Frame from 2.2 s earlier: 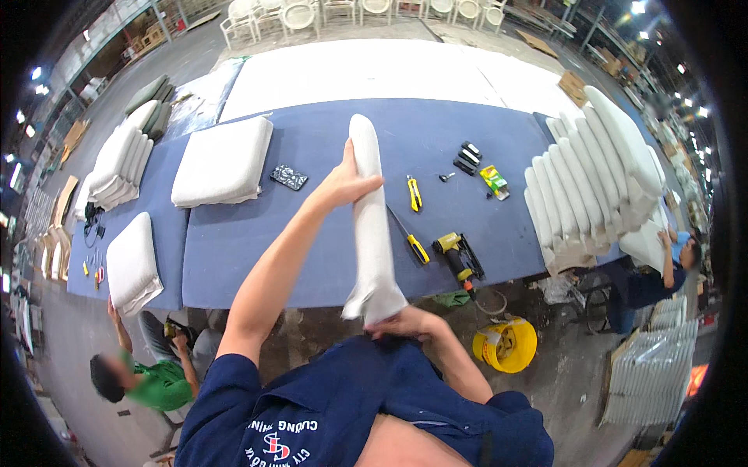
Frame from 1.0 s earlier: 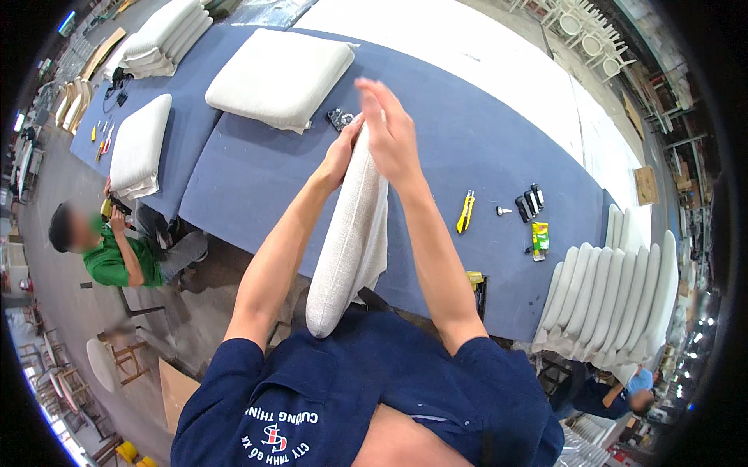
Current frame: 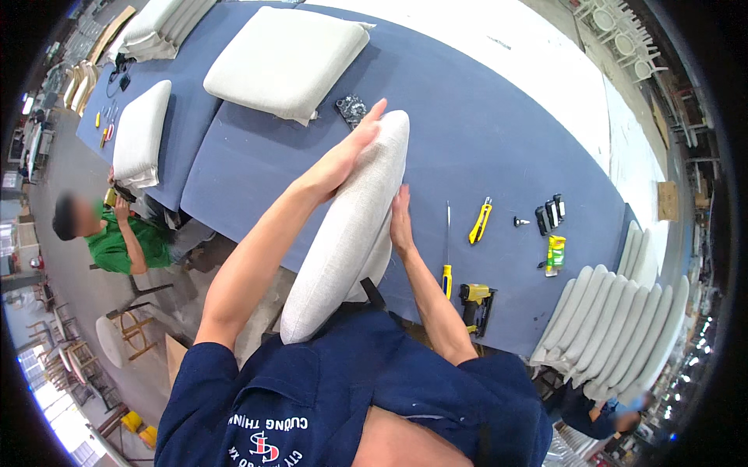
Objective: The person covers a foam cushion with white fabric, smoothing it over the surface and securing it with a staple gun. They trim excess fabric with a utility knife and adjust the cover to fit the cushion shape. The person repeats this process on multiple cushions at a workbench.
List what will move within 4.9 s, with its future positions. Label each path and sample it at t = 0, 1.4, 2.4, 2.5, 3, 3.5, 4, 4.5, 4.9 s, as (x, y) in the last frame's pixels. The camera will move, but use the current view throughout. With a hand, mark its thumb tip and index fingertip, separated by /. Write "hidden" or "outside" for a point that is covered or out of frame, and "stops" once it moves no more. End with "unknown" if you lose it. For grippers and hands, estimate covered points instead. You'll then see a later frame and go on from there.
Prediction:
white fabric-covered cushion: (351, 228) (350, 248) (348, 282) (338, 280) (335, 250) (330, 284) (334, 261) (356, 235) (355, 243)
left hand: (386, 133)/(385, 106) (338, 269)/(347, 217) (327, 303)/(343, 261) (329, 308)/(341, 264) (293, 292)/(301, 247) (296, 297)/(318, 256) (297, 309)/(308, 264) (292, 296)/(312, 252) (349, 179)/(374, 154)
right hand: (399, 192)/(404, 179) (333, 253)/(374, 178) (341, 333)/(386, 256) (346, 350)/(384, 258) (353, 282)/(363, 243) (344, 303)/(365, 253) (347, 303)/(358, 255) (382, 273)/(383, 256) (410, 104)/(413, 84)

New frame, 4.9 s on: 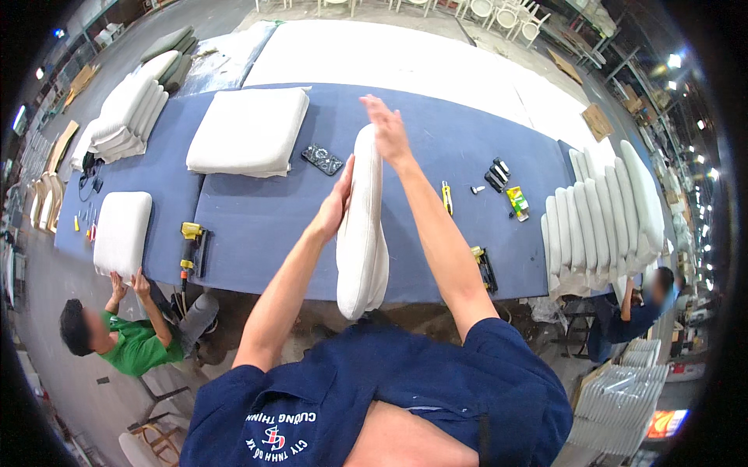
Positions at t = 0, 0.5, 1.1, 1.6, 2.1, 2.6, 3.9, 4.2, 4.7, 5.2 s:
white fabric-covered cushion: (362, 224) (357, 231) (379, 225) (367, 232) (356, 219) (337, 229) (352, 240) (346, 246) (351, 254) (348, 248)
yellow and black staple gun: (483, 266) (483, 266) (483, 266) (483, 266) (483, 266) (483, 266) (472, 261) (476, 266) (413, 210) (425, 220)
left hand: (345, 172)/(352, 159) (362, 140)/(369, 129) (377, 160)/(378, 146) (360, 189)/(364, 177) (388, 238)/(349, 195) (301, 222)/(288, 201) (393, 227)/(386, 207) (422, 252)/(418, 228) (420, 257)/(421, 239) (358, 211)/(356, 199)
right hand: (367, 112)/(363, 104) (384, 149)/(372, 133) (421, 166)/(414, 150) (384, 205)/(377, 187) (384, 211)/(381, 209) (388, 171)/(388, 183) (467, 278)/(486, 255) (475, 275)/(491, 257) (415, 221)/(416, 224) (427, 225)/(427, 227)

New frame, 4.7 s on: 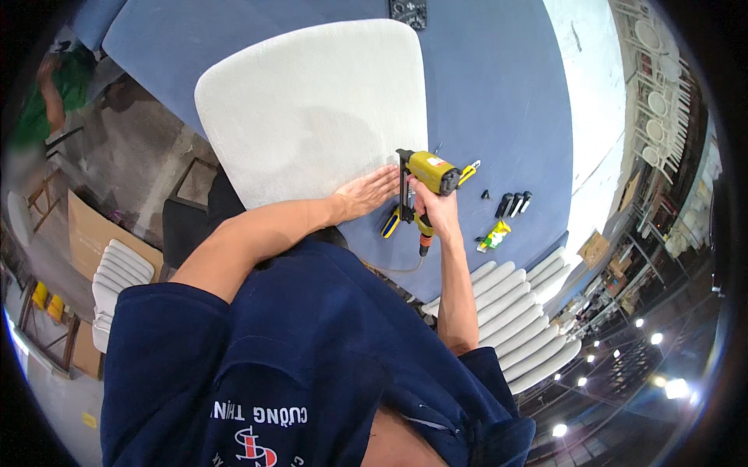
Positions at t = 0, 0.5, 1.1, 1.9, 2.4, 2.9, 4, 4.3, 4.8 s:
white fabric-covered cushion: (318, 119) (317, 126) (319, 122) (315, 122) (315, 127) (316, 126) (330, 134) (406, 193) (429, 220)
yellow and black staple gun: (427, 181) (423, 195) (415, 203) (378, 210) (371, 212) (336, 213) (411, 249) stops
left hand: (378, 199)/(399, 183) (373, 101)/(389, 83) (341, 120)/(360, 91) (337, 214)/(361, 198) (267, 57)/(280, 31) (305, 234)/(324, 215) (254, 139)/(270, 77) (360, 329)/(418, 242) (479, 193)/(517, 168)
right hand: (414, 182)/(411, 183) (419, 190)/(417, 188) (400, 191)/(397, 190) (375, 199)/(379, 202) (361, 208)/(363, 207) (324, 217)/(331, 211) (372, 182)/(355, 167) (430, 174)/(429, 147) (465, 248)/(483, 207)

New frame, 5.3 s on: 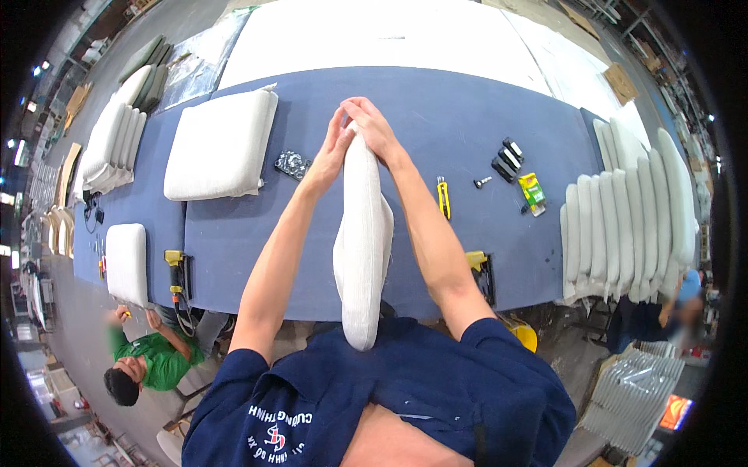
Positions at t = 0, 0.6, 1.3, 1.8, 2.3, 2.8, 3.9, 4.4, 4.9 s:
white fabric-covered cushion: (362, 233) (361, 238) (362, 229) (363, 227) (362, 233) (358, 234) (372, 235) (375, 228) (335, 230)
left hand: (350, 127)/(348, 108) (365, 118)/(372, 126) (348, 137)/(354, 109) (359, 141)/(362, 116) (359, 183)/(354, 153) (349, 208)/(354, 170) (346, 297)/(344, 234) (356, 208)/(361, 170) (335, 317)/(323, 290)
right hand: (351, 102)/(343, 107) (390, 111)/(377, 104) (388, 150)/(379, 133) (376, 141)/(373, 121) (395, 172)/(381, 155) (386, 189)/(380, 162) (418, 271)/(398, 239) (411, 214)/(406, 183) (321, 110)/(316, 120)

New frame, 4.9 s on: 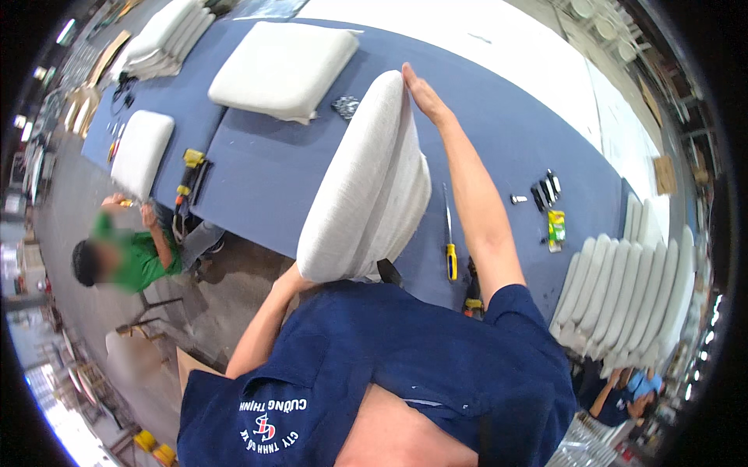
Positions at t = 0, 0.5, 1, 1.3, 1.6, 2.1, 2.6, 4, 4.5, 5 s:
white fabric-covered cushion: (365, 187) (347, 211) (346, 223) (356, 211) (351, 201) (375, 235) (375, 235) (365, 259) (365, 244) (374, 237)
left hand: (339, 271)/(334, 241) (271, 224)/(263, 219) (286, 262)/(274, 264) (277, 257)/(291, 257) (297, 234)/(321, 228) (294, 305)/(282, 310) (320, 213)/(324, 200) (289, 269)/(305, 271) (289, 267)/(296, 266) (305, 296)/(302, 289)
right hand: (402, 68)/(389, 76) (405, 166)/(418, 167) (403, 274)/(414, 273) (394, 278)/(412, 274) (275, 323)/(292, 302) (369, 336)/(379, 342) (410, 279)/(416, 274) (413, 319)/(407, 308) (431, 316)/(421, 314) (468, 316)/(466, 311)

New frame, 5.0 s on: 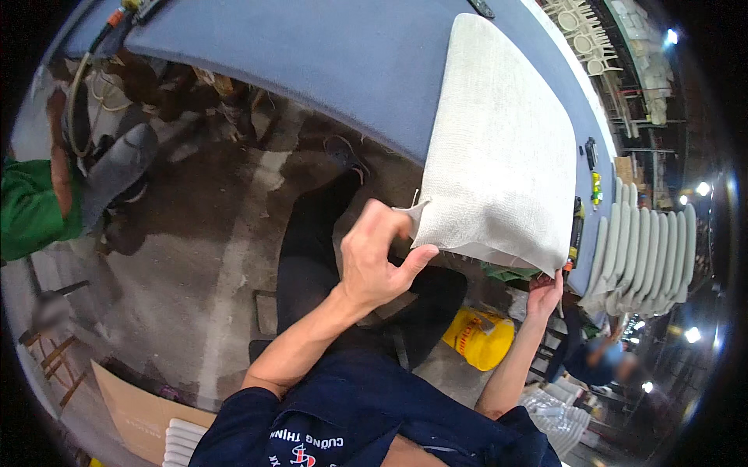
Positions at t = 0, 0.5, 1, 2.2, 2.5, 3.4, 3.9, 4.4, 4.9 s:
white fabric-covered cushion: (497, 152) (492, 136) (505, 156) (484, 135) (490, 155) (509, 162) (499, 152) (509, 155) (519, 155)
left hand: (441, 242)/(410, 227) (416, 227)/(397, 221) (369, 211)/(369, 209) (299, 136)/(274, 148) (318, 152)/(293, 160) (356, 203)/(331, 219) (539, 83)/(522, 73) (542, 144)/(547, 125) (491, 236)/(531, 219)
right hand: (563, 274)/(557, 268) (536, 188)/(544, 160) (384, 174)/(394, 124) (517, 267)/(509, 273) (514, 275)/(505, 277) (500, 238)/(481, 262) (478, 236)/(464, 249) (480, 229)/(467, 246) (494, 256)/(486, 258)

